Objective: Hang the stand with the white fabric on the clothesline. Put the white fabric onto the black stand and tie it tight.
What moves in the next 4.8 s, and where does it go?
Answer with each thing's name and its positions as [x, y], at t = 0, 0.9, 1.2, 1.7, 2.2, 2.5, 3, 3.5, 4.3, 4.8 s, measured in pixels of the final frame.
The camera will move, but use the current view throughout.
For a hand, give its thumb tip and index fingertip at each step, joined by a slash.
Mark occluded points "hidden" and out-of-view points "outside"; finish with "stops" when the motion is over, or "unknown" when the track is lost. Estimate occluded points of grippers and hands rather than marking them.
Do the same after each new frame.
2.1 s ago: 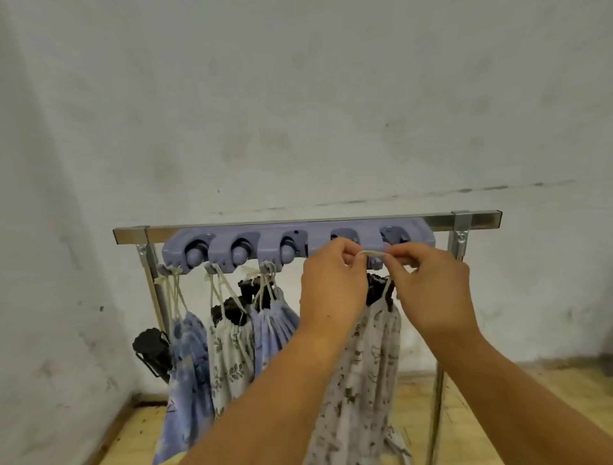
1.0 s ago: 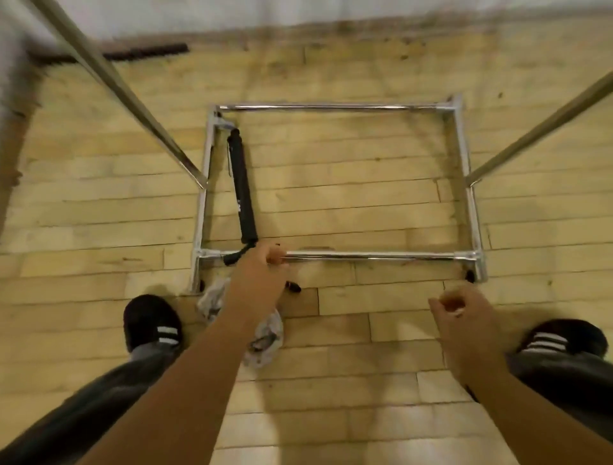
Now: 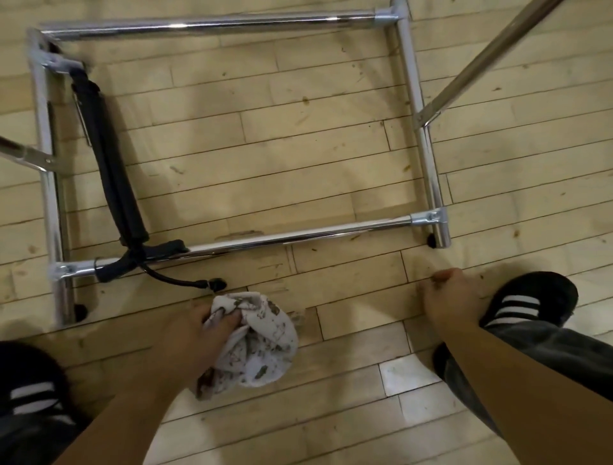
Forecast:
white patterned drawstring bag: [251, 343] outside hidden hidden hidden hidden hidden hidden hidden hidden
left hand: [240, 305]/[239, 315] [221, 460]/outside unknown
right hand: [427, 275]/[435, 275] [391, 440]/outside unknown

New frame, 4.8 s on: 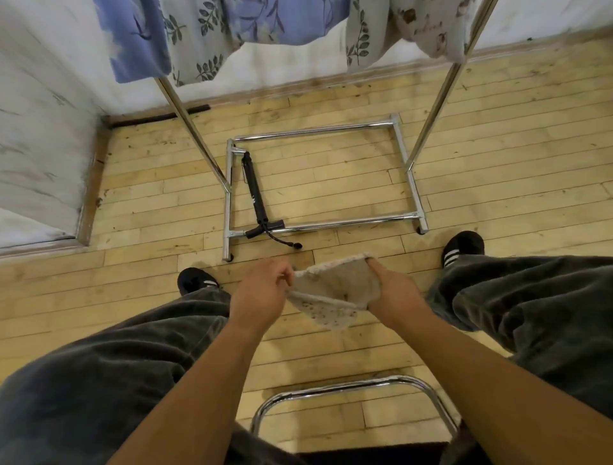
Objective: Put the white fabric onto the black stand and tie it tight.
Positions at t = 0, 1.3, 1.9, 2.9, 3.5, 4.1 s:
white patterned drawstring bag: [332, 292] [340, 261] [360, 355] [360, 322] [345, 337] [353, 325]
black hand pump with T-handle: [256, 194] [263, 191] [367, 239] [425, 287] [433, 294] [438, 288]
left hand: [284, 273]/[295, 280] [272, 215]/[273, 209] [339, 332]/[356, 330] [356, 363]/[339, 309] [312, 323]/[319, 328] [328, 357]/[316, 349]
right hand: [370, 289]/[365, 251] [346, 279]/[345, 255] [367, 294]/[350, 308] [414, 292]/[389, 305] [438, 278]/[405, 290] [453, 271]/[414, 288]

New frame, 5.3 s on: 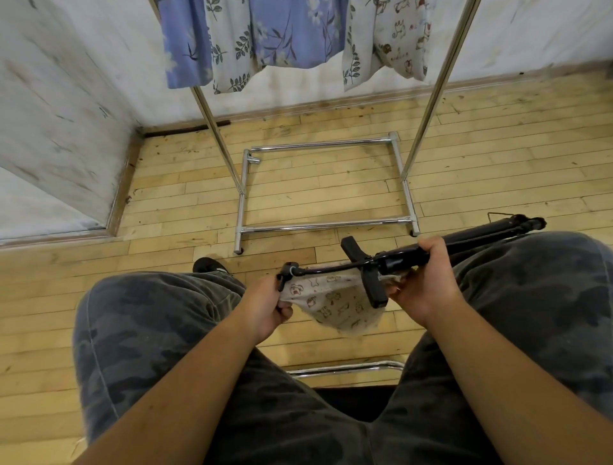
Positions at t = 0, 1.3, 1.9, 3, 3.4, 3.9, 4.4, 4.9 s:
white patterned drawstring bag: [335, 302] [338, 272] [341, 287] [328, 284] [324, 294] [341, 300] [340, 293] [331, 300]
black hand pump with T-handle: [443, 246] [415, 243] [430, 225] [408, 255] [387, 262] [430, 239] [406, 251] [400, 265]
left hand: [282, 285]/[293, 282] [319, 270]/[325, 272] [339, 293]/[341, 283] [314, 268]/[317, 267] [304, 269]/[305, 268] [311, 319]/[308, 304] [318, 294]/[328, 286] [313, 281]/[322, 282]
right hand: [413, 242]/[394, 251] [383, 241]/[375, 256] [381, 245]/[387, 253] [342, 278]/[344, 255] [338, 290]/[349, 273] [372, 258]/[378, 260] [349, 278]/[359, 266] [335, 300]/[341, 285]

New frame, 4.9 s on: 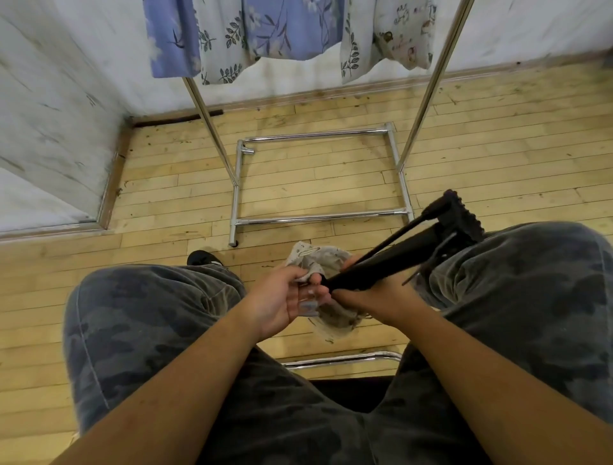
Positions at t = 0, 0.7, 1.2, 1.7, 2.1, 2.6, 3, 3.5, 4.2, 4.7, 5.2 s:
white patterned drawstring bag: [328, 292] [311, 303] [327, 285] [328, 319] [342, 318] [331, 317] [320, 298] [328, 296] [328, 316] [320, 318] [341, 318]
black hand pump with T-handle: [397, 257] [407, 258] [380, 271] [332, 280] [352, 274] [340, 297] [344, 275] [346, 276] [316, 274] [305, 285] [329, 304]
left hand: [309, 273]/[318, 275] [287, 254]/[295, 252] [295, 268]/[304, 268] [287, 271]/[291, 271] [318, 302]/[317, 282] [316, 265]/[318, 286] [293, 267]/[287, 268] [287, 253]/[294, 259] [321, 269]/[314, 281] [277, 259]/[302, 310] [321, 280]/[317, 309]
right hand: [331, 292]/[338, 277] [336, 291]/[335, 279] [355, 286]/[361, 269] [342, 299]/[334, 268] [365, 277]/[345, 263] [355, 292]/[345, 302] [365, 282]/[345, 255] [393, 281]/[382, 265] [335, 283]/[331, 279] [349, 287]/[335, 287] [360, 271]/[346, 264]

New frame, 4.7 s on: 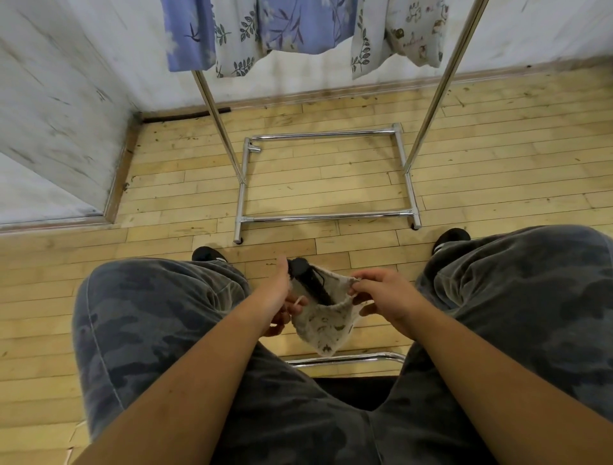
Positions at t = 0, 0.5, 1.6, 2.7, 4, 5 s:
white patterned drawstring bag: [326, 316] [347, 316] [335, 314] [351, 327] [458, 161] outside
black hand pump with T-handle: [311, 283] [334, 302] [352, 306] [350, 319] [482, 86] outside
left hand: [284, 256]/[308, 308] [328, 278]/[322, 308] [341, 280]/[346, 286] [357, 298]/[359, 301] [492, 12]/[498, 15] outside
right hand: [355, 286]/[342, 285] [367, 270]/[353, 263] [360, 279]/[361, 269] [350, 295]/[356, 288] outside outside

